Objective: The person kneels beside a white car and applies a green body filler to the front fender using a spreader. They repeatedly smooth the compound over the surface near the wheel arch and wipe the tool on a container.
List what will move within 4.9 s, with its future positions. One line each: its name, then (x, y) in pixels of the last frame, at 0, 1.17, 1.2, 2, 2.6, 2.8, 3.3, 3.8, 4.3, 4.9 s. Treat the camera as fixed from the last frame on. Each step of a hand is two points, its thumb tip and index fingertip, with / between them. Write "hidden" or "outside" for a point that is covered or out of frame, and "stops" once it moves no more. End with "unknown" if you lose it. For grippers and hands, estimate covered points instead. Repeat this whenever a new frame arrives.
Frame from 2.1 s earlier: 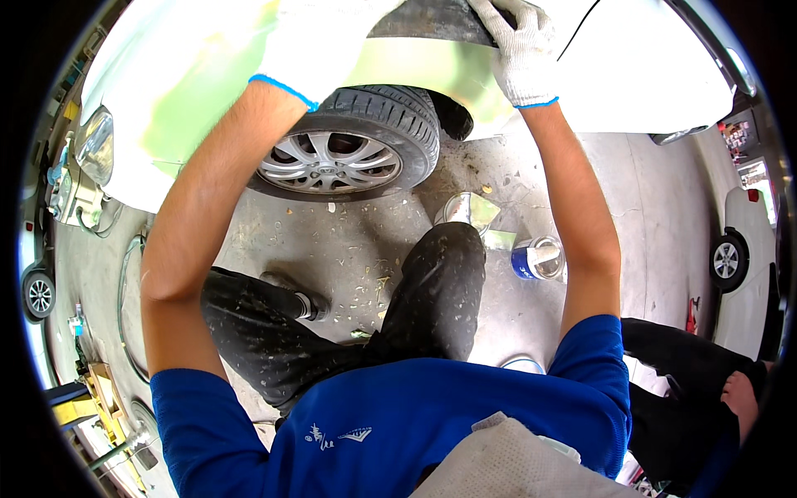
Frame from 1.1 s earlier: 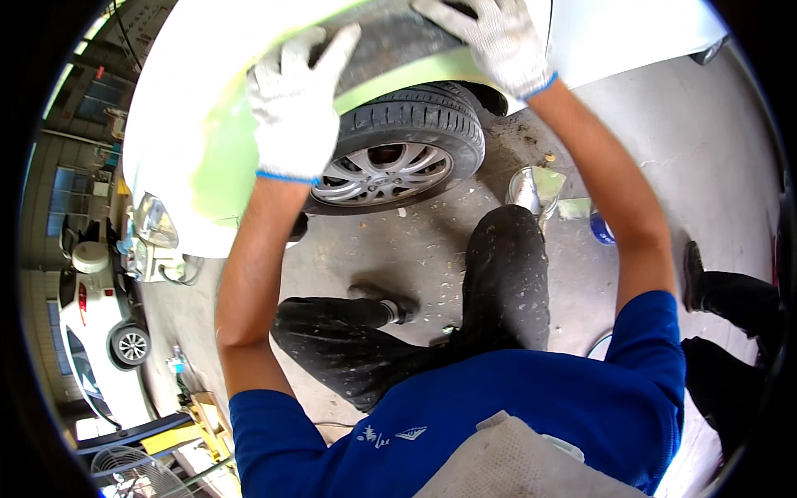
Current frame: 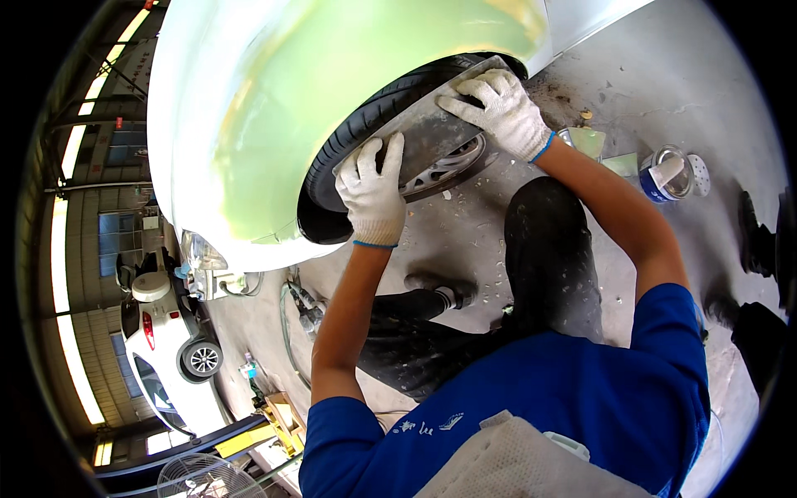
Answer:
long wide metal spreader blade: (421, 131) (504, 246) (508, 247) (539, 191) (560, 149) (511, 176) (510, 186) (347, 42) (332, 31) (383, 88)
left hand: (382, 178)/(399, 139) (492, 271)/(494, 245) (494, 270)/(495, 245) (552, 270)/(544, 264) (495, 193)/(520, 156) (476, 212)/(484, 182) (472, 220)/(487, 177) (276, 119)/(296, 50) (292, 84)/(296, 28) (325, 137)/(353, 88)
right hand: (472, 115)/(441, 103) (530, 242)/(531, 233) (533, 240)/(534, 232) (563, 248)/(564, 245) (613, 148)/(602, 134) (560, 165)/(552, 152) (556, 169)/(550, 159) (433, 8)/outside outside (443, 52)/(406, 49)

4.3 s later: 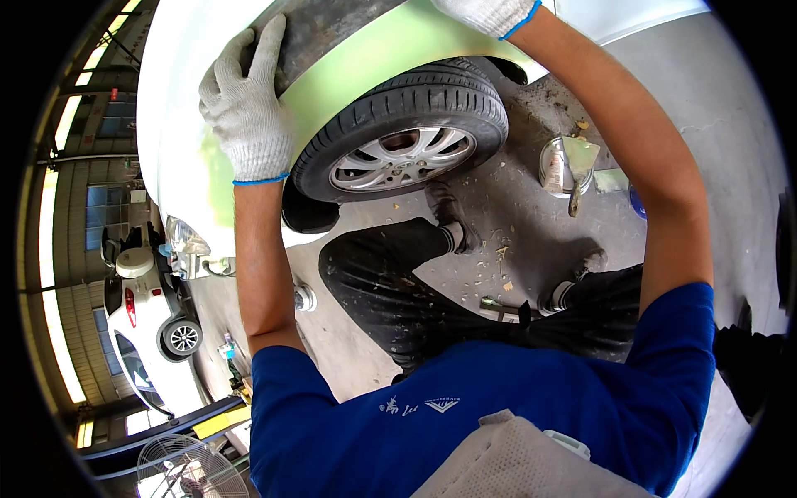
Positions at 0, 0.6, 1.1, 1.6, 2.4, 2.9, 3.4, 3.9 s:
long wide metal spreader blade: (326, 25) (374, 85) (414, 123) (497, 164) (344, 274) (367, 256) (362, 263) (358, 271)
left hand: (283, 76)/(290, 20) (313, 130)/(344, 83) (357, 175)/(378, 132) (435, 211)/(458, 171) (350, 275)/(355, 261) (379, 255)/(374, 243) (361, 263)/(352, 255) (348, 271)/(350, 275)
right hand: outside (440, 52)/(402, 46) (467, 111)/(434, 97) (549, 143)/(533, 131) (643, 174)/(635, 155) (600, 182)/(601, 178) (592, 183)/(604, 187) (616, 197)/(624, 195)

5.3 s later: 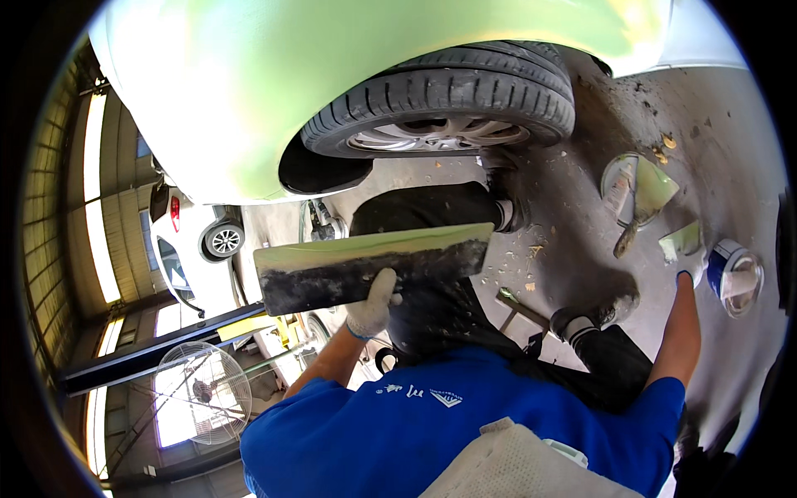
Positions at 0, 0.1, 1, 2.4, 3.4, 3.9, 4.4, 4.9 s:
long wide metal spreader blade: (374, 265) (366, 266) (643, 232) (661, 237) (580, 379) (571, 392) (472, 276) (371, 248)
small rectangular filler spreader: (680, 242) (677, 255) (685, 274) (685, 300) hidden outside outside (686, 106)
left hand: (388, 272)/(389, 259) (382, 267)/(383, 256) (655, 247)/(648, 249) (668, 252)/(664, 258) (611, 429)/(630, 411) (563, 447)/(590, 425) (473, 312)/(490, 296) (349, 248)/(357, 224)
right hand: (681, 252)/(702, 242) (681, 261)/(698, 244) (675, 279)/(688, 276) (669, 312)/(679, 307) unknown

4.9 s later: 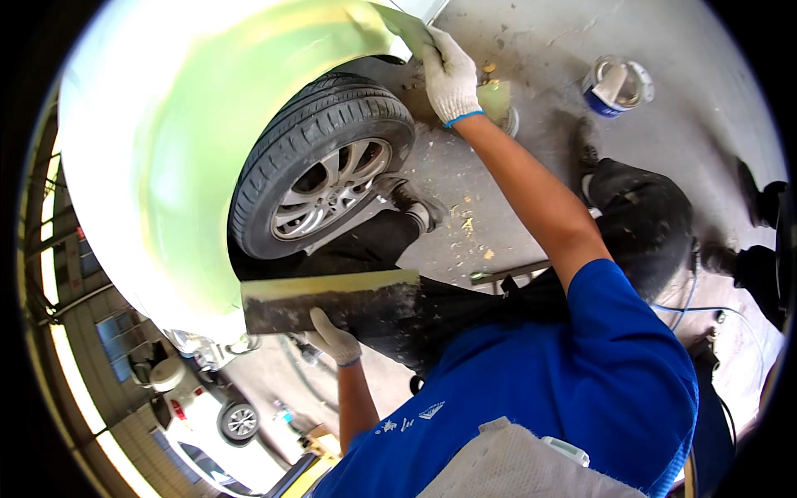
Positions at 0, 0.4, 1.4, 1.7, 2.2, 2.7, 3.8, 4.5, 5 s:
small rectangular filler spreader: (403, 27) (354, 68) (306, 26) (315, 64) (315, 45) (339, 21) (376, 50) (378, 48) (354, 70)
left hand: (312, 310)/(310, 294) (304, 318)/(304, 309) (315, 317)/(316, 305) (319, 315)/(315, 305) (319, 311)/(317, 298) (312, 309)/(313, 299) (356, 327)/(309, 310) (350, 317)/(309, 303) (339, 311)/(315, 301)
right hand: (425, 47)/(419, 28) (382, 78)/(365, 59) (343, 53)/(327, 29) (341, 74)/(322, 51) (348, 62)/(332, 30) (369, 46)/(353, 14) (398, 65)/(391, 35) (391, 69)/(390, 41) (384, 82)/(366, 57)

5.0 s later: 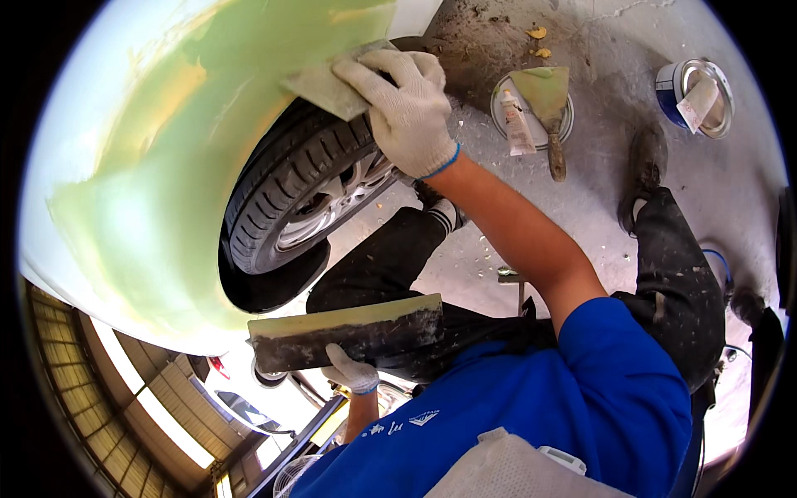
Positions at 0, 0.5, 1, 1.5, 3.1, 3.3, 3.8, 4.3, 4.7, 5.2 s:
long wide metal spreader blade: (346, 334) (346, 332) (347, 332) (346, 331) (346, 317) stops
small rectangular filler spreader: (334, 85) (393, 12) (387, 16) (414, 22) (534, 156) (567, 146) (714, 109) (706, 106) (713, 115) (713, 115)
triangular putty knife with handle: (549, 112) (549, 112) (549, 112) (549, 112) (549, 112) (549, 112) (549, 112) (549, 112) (540, 110) (501, 144)
left hand: (352, 346)/(328, 338) (366, 340)/(331, 338) (384, 346)/(328, 340) (364, 345)/(328, 334) (338, 325)/(339, 307) (336, 325)/(325, 308) stops
right hand: (384, 93)/(348, 64) (432, 46)/(408, 13) (431, 50)/(407, 17) (441, 51)/(425, 25) (545, 147)/(539, 133) (577, 141)/(572, 133) (719, 110)/(722, 105) (715, 126)/(715, 136) (526, 138)/(535, 140) (499, 118)/(512, 100)

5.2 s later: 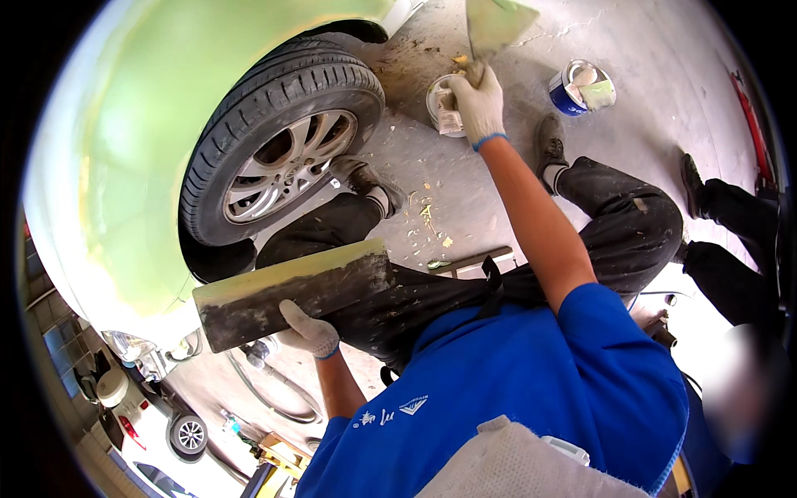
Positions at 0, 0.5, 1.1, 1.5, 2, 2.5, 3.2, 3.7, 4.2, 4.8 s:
long wide metal spreader blade: (293, 293) (293, 291) (294, 295) (295, 283) (297, 273) (301, 262) (402, 145) (373, 0) outside outside
triangular putty knife with handle: (489, 35) (371, 25) (390, 36) (366, 49) (465, 100) (474, 101) stops
left hand: (282, 301)/(265, 291) (281, 300)/(265, 288) (285, 303)/(269, 291) (284, 294)/(264, 279) (282, 284)/(271, 273) (286, 272)/(283, 259) (386, 146)/(395, 130) outside outside outside
right hand: (452, 80)/(458, 74) (346, 88)/(366, 69) (376, 97)/(394, 78) (365, 117)/(382, 93) (451, 127)/(453, 125) (469, 79)/(471, 71) (442, 140)/(424, 126) (399, 45)/(401, 7) (388, 26)/outside (384, 28)/outside

